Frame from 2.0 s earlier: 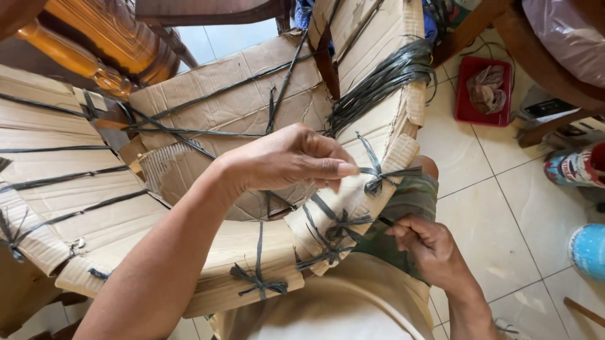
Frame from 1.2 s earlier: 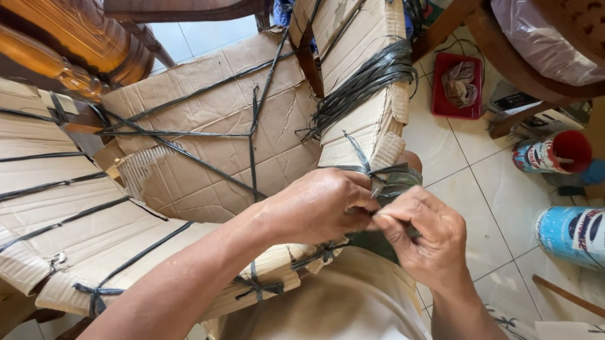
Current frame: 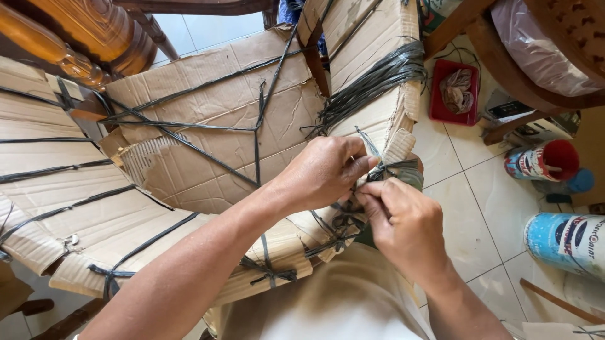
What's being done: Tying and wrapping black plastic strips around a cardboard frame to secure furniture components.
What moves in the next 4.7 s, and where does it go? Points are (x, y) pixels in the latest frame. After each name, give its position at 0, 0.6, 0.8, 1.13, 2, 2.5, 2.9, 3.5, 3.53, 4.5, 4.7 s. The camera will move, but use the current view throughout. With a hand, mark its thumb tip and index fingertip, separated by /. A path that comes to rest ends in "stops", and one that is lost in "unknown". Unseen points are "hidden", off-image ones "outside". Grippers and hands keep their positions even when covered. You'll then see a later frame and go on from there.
black plastic strip: (357, 189) (365, 190) (361, 191) (365, 192) (363, 193) (368, 199) (375, 195) (370, 179) (371, 179) (365, 173) (367, 172)
left hand: (374, 164)/(363, 178) (359, 198)/(346, 192) (351, 195)/(344, 193) (330, 188)/(320, 195) (329, 191)/(327, 197) (345, 185)/(343, 198) (366, 186)/(362, 190) (368, 196)/(361, 195) (368, 196)/(363, 193) (365, 172)/(362, 157) (360, 185)/(357, 153)
right hand: (359, 191)/(361, 193) (368, 189)/(361, 195) (373, 191)/(371, 191) (421, 191)/(421, 189) (402, 201)/(389, 199) (420, 208)/(398, 206) (396, 201)/(396, 193) (378, 182)/(369, 157) (377, 183)/(368, 161) (368, 178)/(375, 176) (371, 174)/(377, 173)

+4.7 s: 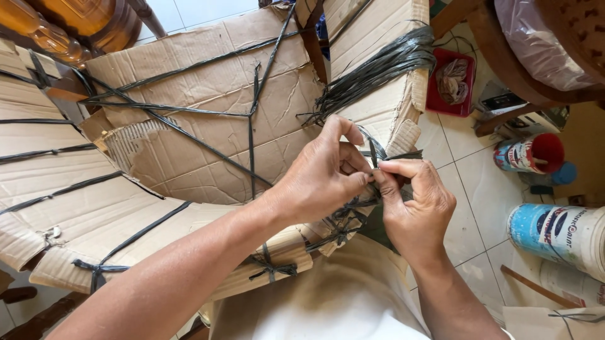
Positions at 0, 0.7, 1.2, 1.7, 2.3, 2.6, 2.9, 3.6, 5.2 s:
black plastic strip: (372, 165) (368, 180) (374, 179) (376, 180) (378, 182) (372, 193) (372, 192) (356, 176) (356, 176)
left hand: (364, 179)/(362, 144) (361, 180)/(364, 158) (366, 187)/(361, 186) (363, 190)/(364, 182) (363, 190)/(363, 178) (357, 199)/(354, 181) (352, 191)/(346, 187) (335, 123)/(332, 130) (282, 50)/(282, 77)
right hand: (376, 168)/(382, 167) (374, 179)/(373, 181) (381, 177)/(376, 183) (382, 179)/(378, 187) (380, 180)/(382, 185) (385, 191)/(388, 199) (387, 197)/(390, 203) (450, 81)/(460, 55) (532, 109)/(529, 127)

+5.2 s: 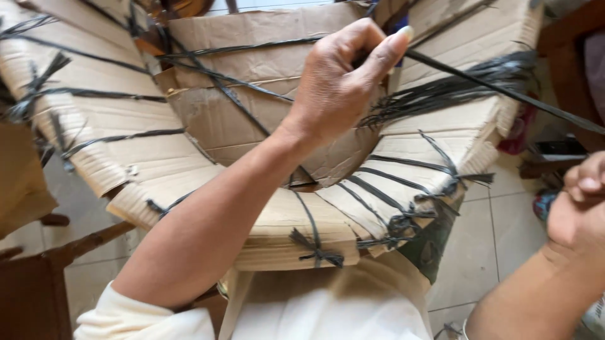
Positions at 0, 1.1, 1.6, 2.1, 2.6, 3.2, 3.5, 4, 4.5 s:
black plastic strip: (492, 87) (456, 116) (412, 130) (389, 105) (385, 102) (385, 96) (385, 94) (380, 94) (390, 91)
bundle of black plastic strips: (473, 82) (473, 82) (473, 82) (473, 82) (495, 68) outside outside outside outside
left hand: (405, 45)/(390, 72) (414, 104)/(406, 57) (445, 131)/(432, 152) (426, 101)/(416, 118) (415, 100)/(405, 116) (413, 95)/(405, 106) (411, 92)/(400, 106) (409, 91)/(397, 105) (407, 88)/(405, 98)
right hand: outside outside/(602, 166) (544, 118)/(536, 111) (529, 84)/(542, 47) (525, 75)/(525, 88) outside outside outside (432, 87)/(423, 93)

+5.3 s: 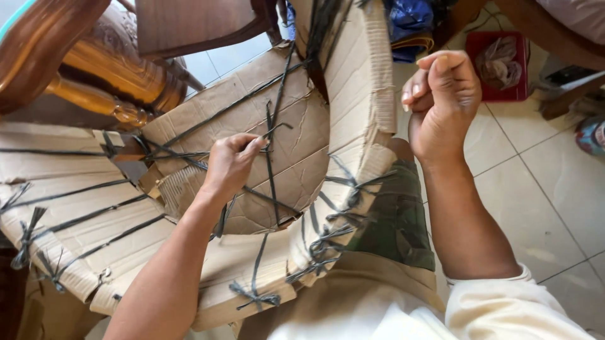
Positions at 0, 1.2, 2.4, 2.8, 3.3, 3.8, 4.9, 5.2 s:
black plastic strip: (248, 146) (345, 138) (400, 103) (397, 104) (391, 88) (377, 87) (380, 88) (386, 88)
left hand: (263, 143)/(267, 143) (327, 138)/(320, 151) (371, 87)/(379, 75) (361, 80)/(367, 68) (377, 98)/(390, 80) (379, 97)/(385, 90) (384, 91)/(369, 99) (371, 97)/(362, 103)
right hand: (439, 59)/(423, 68) (384, 134)/(378, 139) (435, 85)/(424, 97) (447, 82)/(433, 95) (406, 86)/(403, 97) (389, 83)/(392, 50) (384, 84)/(384, 95) (396, 86)/(396, 87)

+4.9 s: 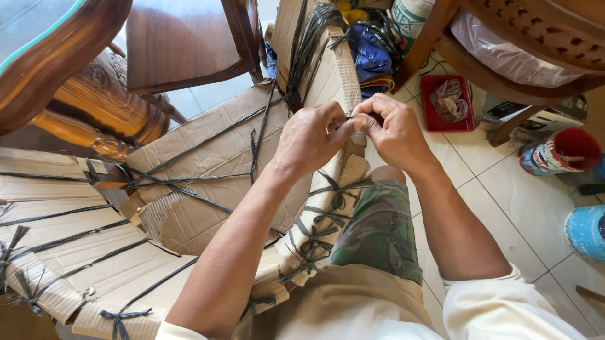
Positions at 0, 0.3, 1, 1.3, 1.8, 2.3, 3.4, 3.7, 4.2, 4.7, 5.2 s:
black plastic strip: (350, 117) (356, 118) (375, 121) (369, 119) (365, 115) (355, 108) (358, 111) (354, 114) (361, 115) stops
left hand: (353, 119)/(342, 126) (344, 125)/(337, 129) (368, 120)/(369, 121) (369, 130)/(371, 118) (368, 125)/(370, 121) (356, 109)/(353, 99) (351, 122)/(361, 104) (345, 114)/(342, 115) (349, 112)/(351, 114) (354, 115)/(353, 116) (352, 120)/(351, 112)
right hand: (353, 114)/(354, 123) (363, 116)/(364, 117) (412, 121)/(409, 128) (378, 116)/(378, 123) (373, 103)/(369, 113) (358, 115)/(363, 114) (358, 113)/(360, 122) (360, 108)/(361, 119) (367, 105)/(366, 114) stops

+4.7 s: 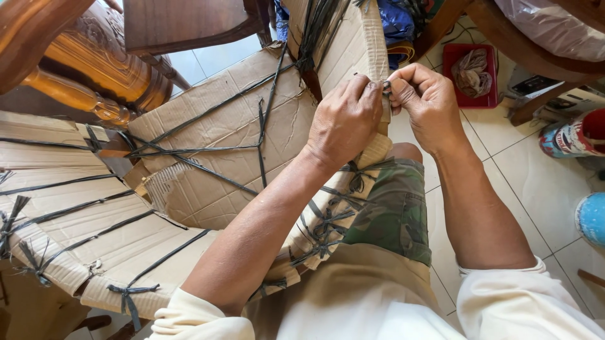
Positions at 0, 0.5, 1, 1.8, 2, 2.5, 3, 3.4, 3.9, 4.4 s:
left hand: (377, 90)/(377, 91) (374, 97)/(374, 87) (375, 96)/(372, 90) (359, 103)/(352, 100) (377, 80)/(368, 78) (428, 90)/(426, 93) (434, 144)/(413, 147) (321, 125)/(312, 138) (368, 143)/(356, 157) (368, 151)/(358, 162)
right hand: (393, 78)/(387, 87) (389, 80)/(387, 87) (386, 86)/(388, 86) (399, 82)/(396, 94) (405, 118)/(402, 119) (385, 165)/(397, 151) (376, 161)/(397, 148) (381, 150)/(392, 148) (403, 158)/(403, 157) (387, 166)/(399, 155)

